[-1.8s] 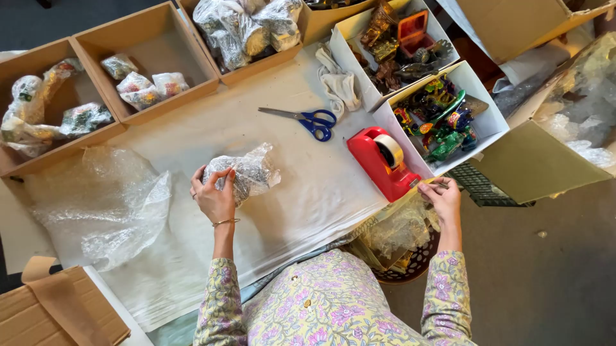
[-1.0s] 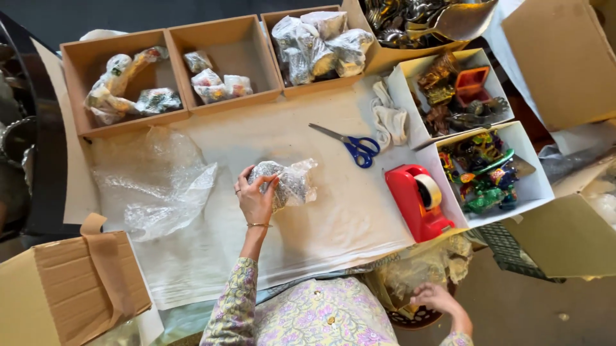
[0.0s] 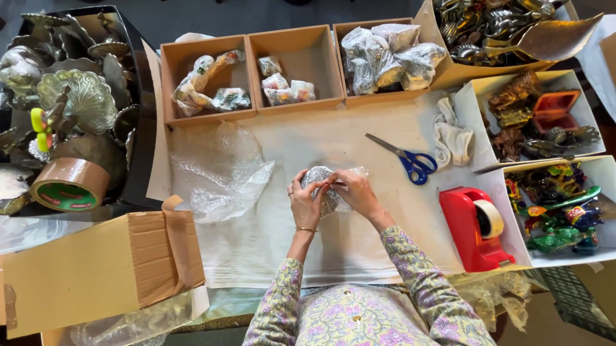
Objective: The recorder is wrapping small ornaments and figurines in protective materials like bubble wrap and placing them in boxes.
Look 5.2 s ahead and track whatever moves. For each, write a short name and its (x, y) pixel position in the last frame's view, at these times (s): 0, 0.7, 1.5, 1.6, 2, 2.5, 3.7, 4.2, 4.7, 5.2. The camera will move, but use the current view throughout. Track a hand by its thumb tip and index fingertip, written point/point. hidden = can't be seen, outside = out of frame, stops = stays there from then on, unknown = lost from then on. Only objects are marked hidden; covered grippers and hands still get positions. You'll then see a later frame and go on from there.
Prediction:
left hand: (326, 186)/(324, 181) (326, 189)/(322, 176) (329, 192)/(315, 180) (327, 194)/(312, 182) (330, 208)/(306, 197) (326, 197)/(315, 189) (317, 181)/(316, 170) (311, 187)/(309, 186) (300, 196)/(299, 192) (309, 211)/(308, 196)
right hand: (332, 185)/(332, 179) (329, 184)/(331, 169) (334, 154)/(339, 148) (374, 148)/(373, 145) (370, 200)/(373, 195) (357, 199)/(368, 184) (343, 196)/(361, 173) (343, 186)/(344, 182) (327, 204)/(325, 190) (313, 203)/(311, 200)

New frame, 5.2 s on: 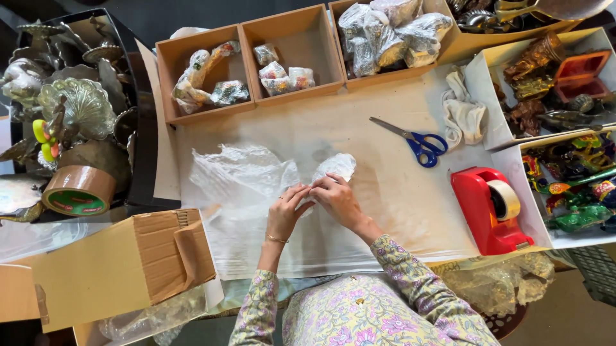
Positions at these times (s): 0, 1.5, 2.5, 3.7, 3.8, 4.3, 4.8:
bubble-wrapped metal ornament: (327, 177) (334, 175) (332, 167) (342, 170) (340, 170) (345, 163) (341, 165)
left hand: (312, 203)/(309, 188) (316, 198)/(311, 184) (316, 179)/(314, 176) (321, 178)/(321, 177) (321, 179)/(320, 178) (330, 185)/(324, 176) (322, 182)/(320, 179)
right hand: (313, 196)/(312, 193) (321, 188)/(318, 180) unknown

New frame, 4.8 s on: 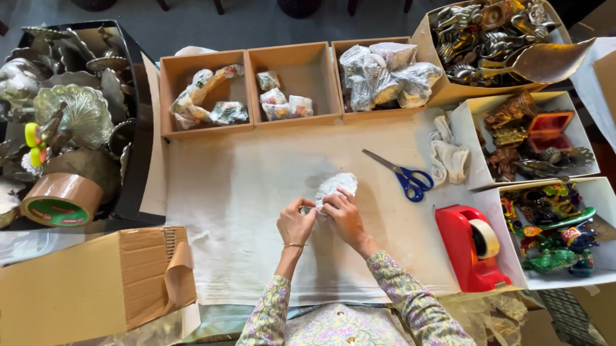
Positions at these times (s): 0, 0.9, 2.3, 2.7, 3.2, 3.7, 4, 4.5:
left hand: (313, 208)/(311, 205) (314, 208)/(312, 203) (315, 207)/(313, 204) (316, 207)/(312, 205) (328, 219)/(321, 200) (330, 214)/(326, 200) (332, 215)/(327, 203) (335, 211)/(327, 201)
right hand: (325, 213)/(323, 209) (323, 212)/(319, 208) (322, 217)/(319, 207) (324, 214)/(322, 207) (328, 205)/(330, 202) (333, 208)/(332, 203) (351, 216)/(346, 201) (434, 232)/(446, 220)

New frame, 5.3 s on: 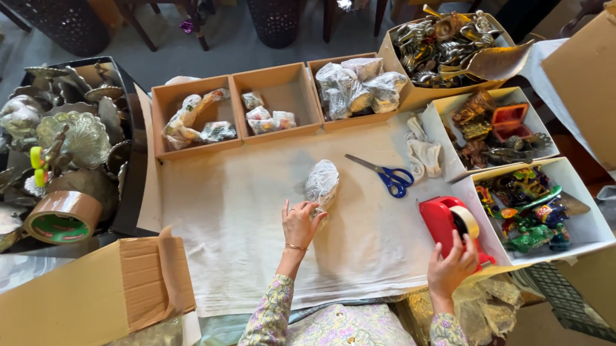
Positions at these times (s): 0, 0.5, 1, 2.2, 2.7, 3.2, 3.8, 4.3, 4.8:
right hand: (438, 244)/(454, 231) (472, 251)/(482, 249) (482, 252)/(488, 253) (489, 259)/(501, 256) (486, 263)/(500, 267) (489, 265)/(499, 267) (492, 271)/(499, 268) (499, 270)/(507, 268) (492, 271)/(502, 269)

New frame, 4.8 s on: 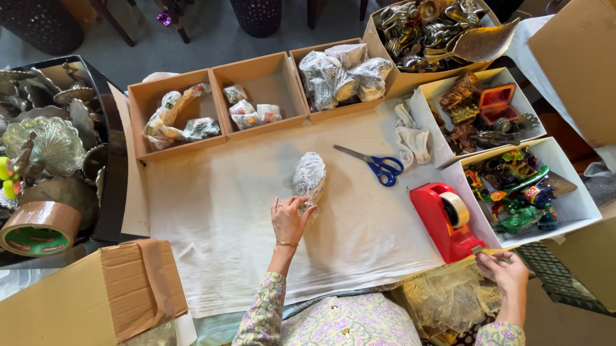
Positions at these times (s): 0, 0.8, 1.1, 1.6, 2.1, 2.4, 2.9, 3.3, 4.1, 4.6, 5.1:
strip of clear tape: (492, 252) (378, 210) (332, 193) (325, 196) (325, 194) hidden hidden hidden hidden hidden hidden
left hand: (316, 207)/(306, 199) (328, 206)/(296, 187) (327, 207)/(297, 189) (322, 207)/(298, 189) (323, 210)/(300, 189) (322, 210)/(301, 191) (325, 208)/(314, 203) (326, 207)/(313, 204) (325, 210)/(303, 192) (317, 197)/(324, 185) (314, 188)/(313, 189)
right hand: (483, 254)/(493, 252) (421, 221)/(430, 220) (325, 195)/(332, 189) (316, 197)/(324, 190) (316, 197)/(329, 190) (318, 196)/(332, 192) (323, 195)/(328, 189) (331, 195)/(329, 191) (316, 199)/(321, 189) (323, 203)/(330, 177) (371, 197)/(377, 183)

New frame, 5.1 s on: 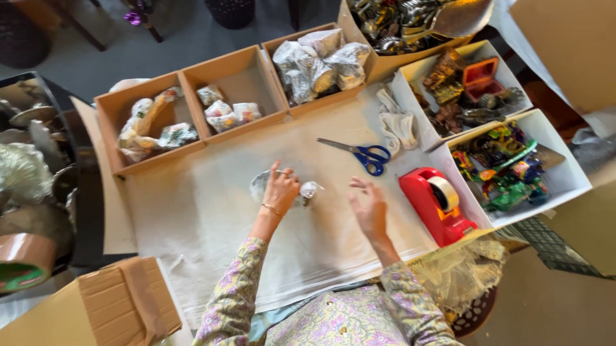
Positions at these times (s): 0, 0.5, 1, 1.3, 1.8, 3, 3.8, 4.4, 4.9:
right hand: (351, 194)/(356, 179) (463, 222)/(473, 220) (466, 224)/(471, 220) (467, 222)/(473, 221) (472, 225)/(474, 220) (471, 233)/(480, 233) (367, 217)/(373, 211) (297, 192)/(301, 184) (296, 193)/(297, 176)

